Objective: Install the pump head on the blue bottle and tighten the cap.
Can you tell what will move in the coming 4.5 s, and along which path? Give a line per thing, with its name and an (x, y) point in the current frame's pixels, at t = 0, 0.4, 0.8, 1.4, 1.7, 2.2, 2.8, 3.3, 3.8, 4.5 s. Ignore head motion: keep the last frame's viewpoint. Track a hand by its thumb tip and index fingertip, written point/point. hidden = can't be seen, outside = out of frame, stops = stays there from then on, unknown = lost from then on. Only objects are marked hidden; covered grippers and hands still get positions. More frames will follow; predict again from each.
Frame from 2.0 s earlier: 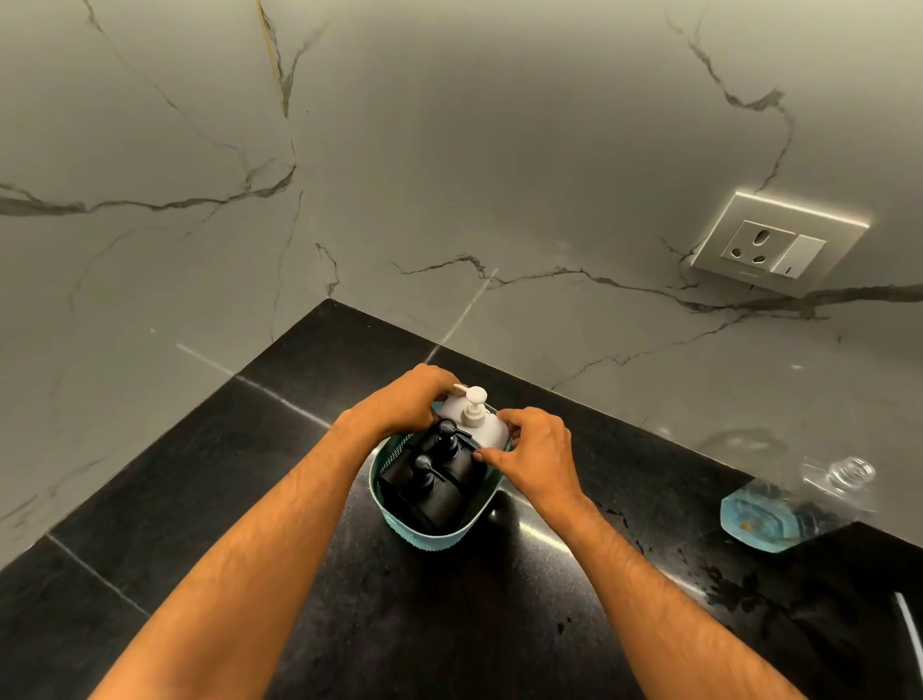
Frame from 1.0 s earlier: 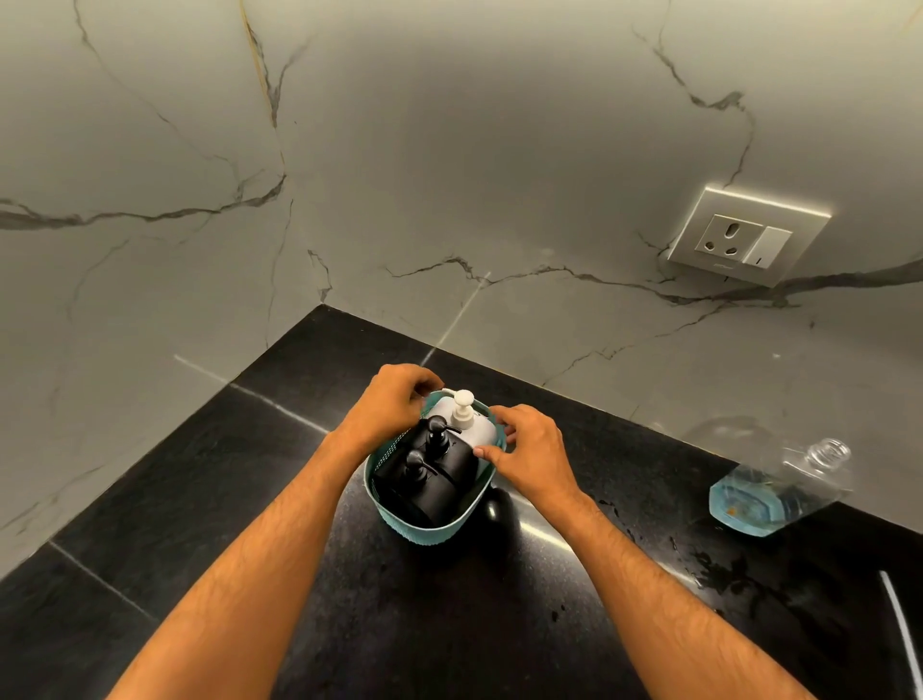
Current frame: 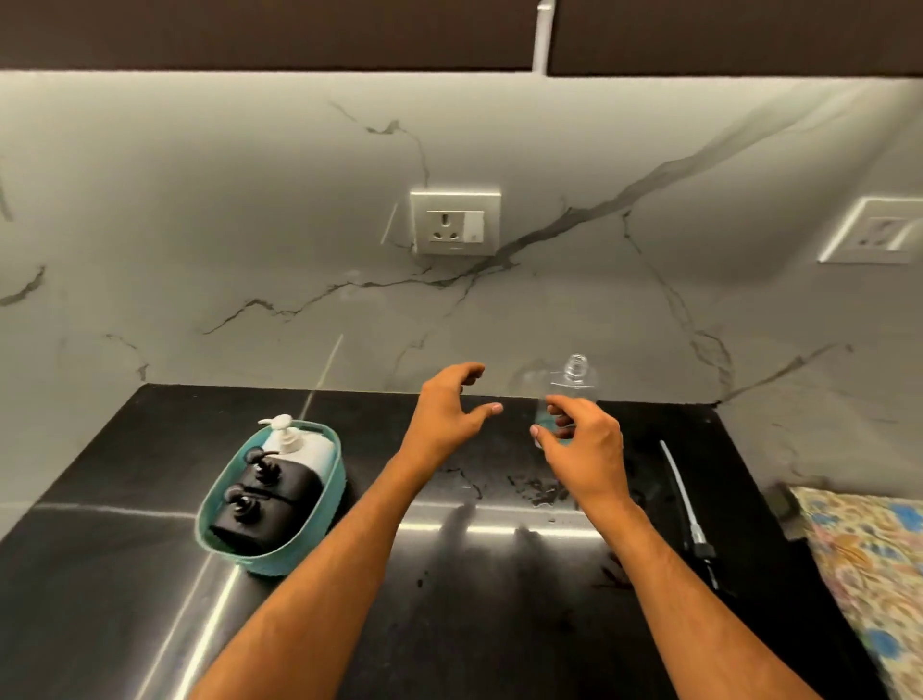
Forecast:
clear bottle with blue liquid: (567, 397) (567, 397) (567, 406) (572, 412) (559, 418) (503, 423) (492, 439) (495, 440) (505, 440) (541, 437)
black pump head with tube: (698, 538) (696, 518) (693, 499) (688, 511) (679, 459) (675, 400) (701, 385) (697, 381) (642, 345) (574, 377)
left hand: (500, 408)/(481, 367) (581, 418)/(537, 366) (588, 414)/(553, 372) (589, 421)/(563, 382) (579, 425)/(549, 386) (529, 429)/(488, 392) (517, 440)/(477, 408) (516, 441)/(482, 412) (528, 442)/(492, 410) (566, 440)/(526, 407)
right hand: (531, 430)/(547, 399) (644, 471)/(658, 443) (675, 529)/(696, 506) (674, 527)/(699, 512) (653, 467)/(683, 474) (630, 407)/(672, 393) (643, 395)/(671, 370) (639, 394)/(669, 367) (596, 365)/(610, 317) (549, 396)/(566, 278)

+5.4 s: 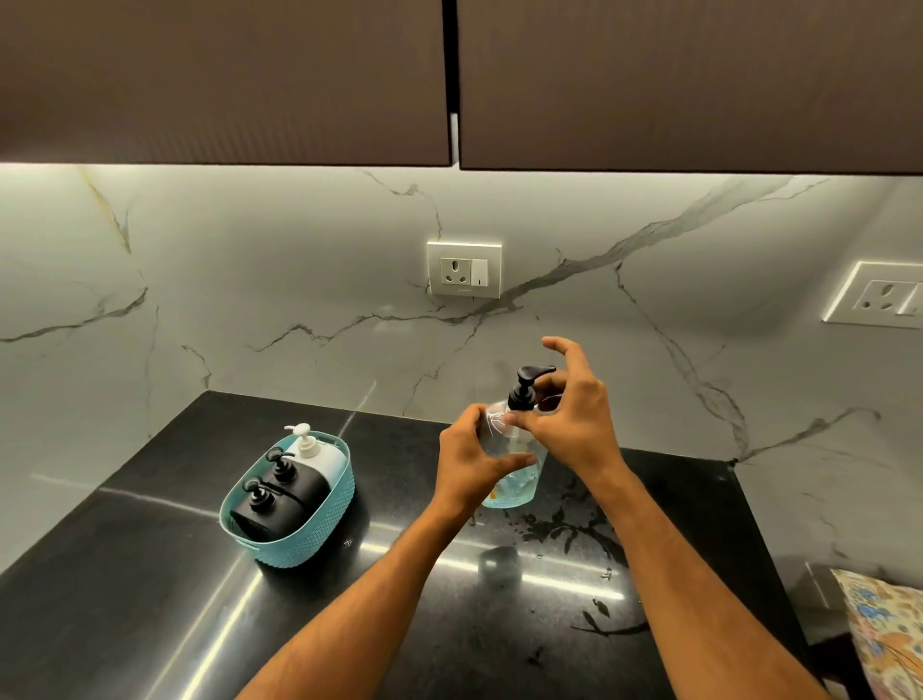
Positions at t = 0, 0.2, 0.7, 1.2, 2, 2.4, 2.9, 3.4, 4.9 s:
clear bottle with blue liquid: (513, 458) (507, 457) (489, 455) (467, 447) (460, 440) (462, 441) (459, 439) (460, 437) (480, 444)
black pump head with tube: (524, 393) (518, 389) (496, 386) (475, 379) (461, 374) (461, 373) (462, 374) (463, 373) (486, 379)
left hand: (533, 457)/(503, 420) (527, 459)/(498, 419) (506, 454)/(479, 416) (483, 444)/(459, 409) (478, 439)/(454, 405) (479, 439)/(456, 405) (477, 437)/(453, 404) (476, 437)/(453, 401) (496, 445)/(474, 408)
right hand: (500, 415)/(543, 340) (486, 409)/(531, 360) (486, 409)/(484, 377) (470, 400)/(465, 367) (432, 392)/(458, 363) (430, 392)/(465, 364) (447, 397)/(461, 360) (451, 395)/(461, 359) (456, 397)/(490, 369)

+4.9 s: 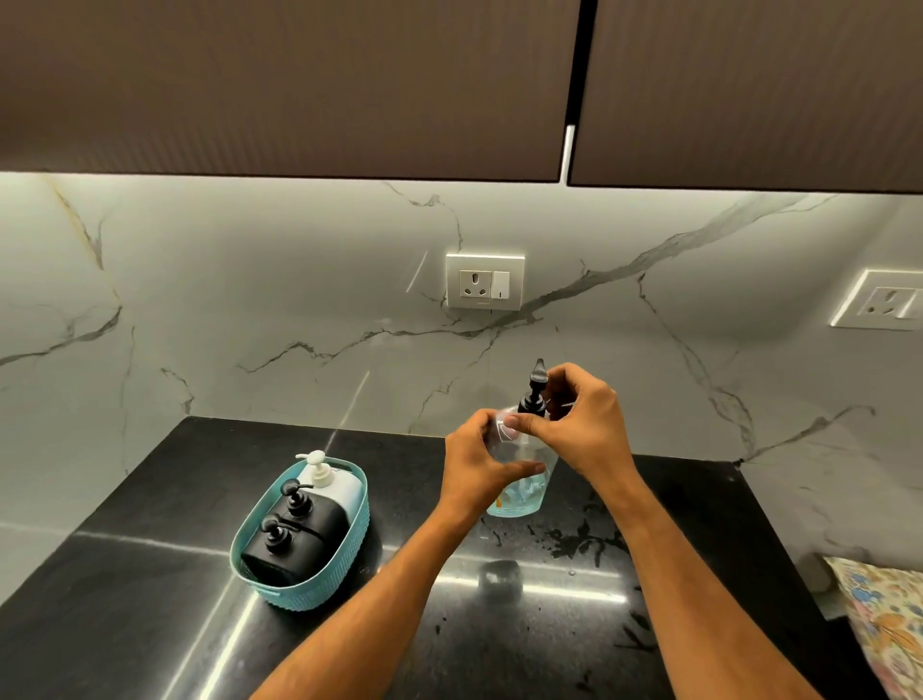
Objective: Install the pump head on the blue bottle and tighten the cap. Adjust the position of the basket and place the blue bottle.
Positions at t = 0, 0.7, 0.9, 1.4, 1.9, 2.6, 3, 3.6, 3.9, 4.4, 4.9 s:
clear bottle with blue liquid: (522, 465) (549, 470) (560, 471) (581, 465) (612, 444) (625, 446) (626, 454) stops
black pump head with tube: (534, 398) (568, 403) (578, 406) (596, 401) (627, 383) (637, 397) (640, 407) stops
left hand: (540, 465)/(511, 427) (573, 472)/(540, 435) (585, 474)/(551, 436) (609, 467)/(574, 427) (640, 443)/(610, 404) (631, 448)/(615, 412) (633, 453)/(617, 418) (633, 453)/(616, 416) (646, 450)/(615, 409) (611, 433)/(579, 389) (446, 457)/(406, 422)
right hand: (504, 418)/(535, 387) (546, 425)/(568, 403) (556, 425)/(580, 405) (580, 433)/(605, 383) (633, 439)/(643, 388) (645, 444)/(653, 404) (645, 451)/(653, 413) (646, 450)/(654, 409) (644, 449)/(661, 408) (635, 421)/(664, 383) (463, 438)/(476, 399)

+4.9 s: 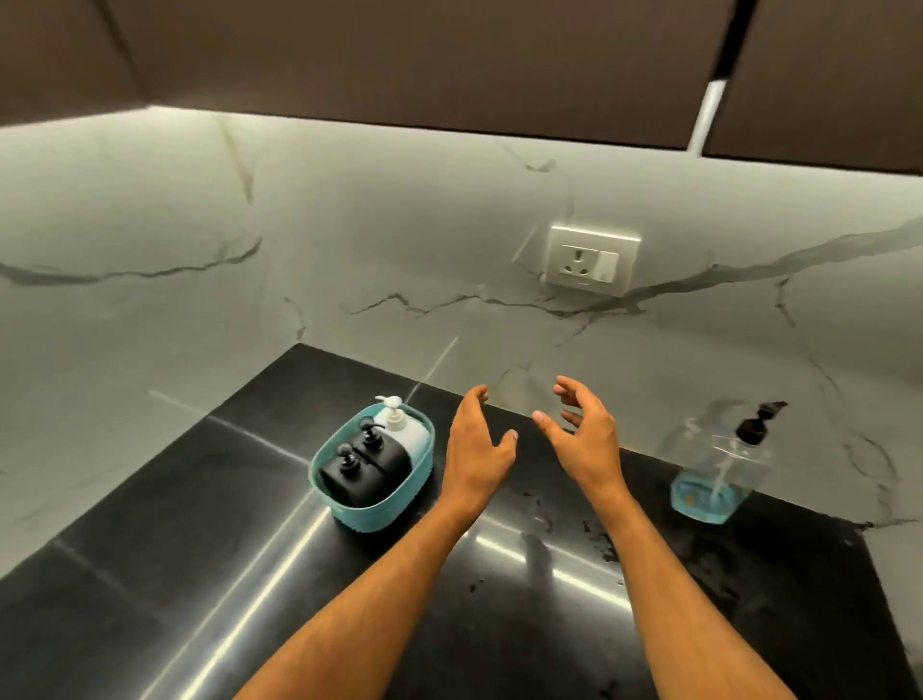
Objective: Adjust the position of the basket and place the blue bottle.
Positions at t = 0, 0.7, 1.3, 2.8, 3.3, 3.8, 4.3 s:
white pump bottle: (404, 430) (404, 430) (403, 427) (514, 411) stops
teal plastic basket: (374, 475) (377, 471) (378, 467) (487, 422) (485, 421) stops
left hand: (513, 431)/(481, 388) (326, 484)/(294, 492) (322, 484)/(323, 477) (443, 386)/(459, 384) (445, 380)/(458, 379) (442, 380)/(451, 380) (515, 373)/(514, 353)
right hand: (534, 417)/(555, 381) (426, 420)/(433, 399) (421, 418)/(409, 414) (542, 433)/(530, 424) (539, 433)/(533, 421) (540, 429)/(540, 418) (630, 442)/(631, 443)

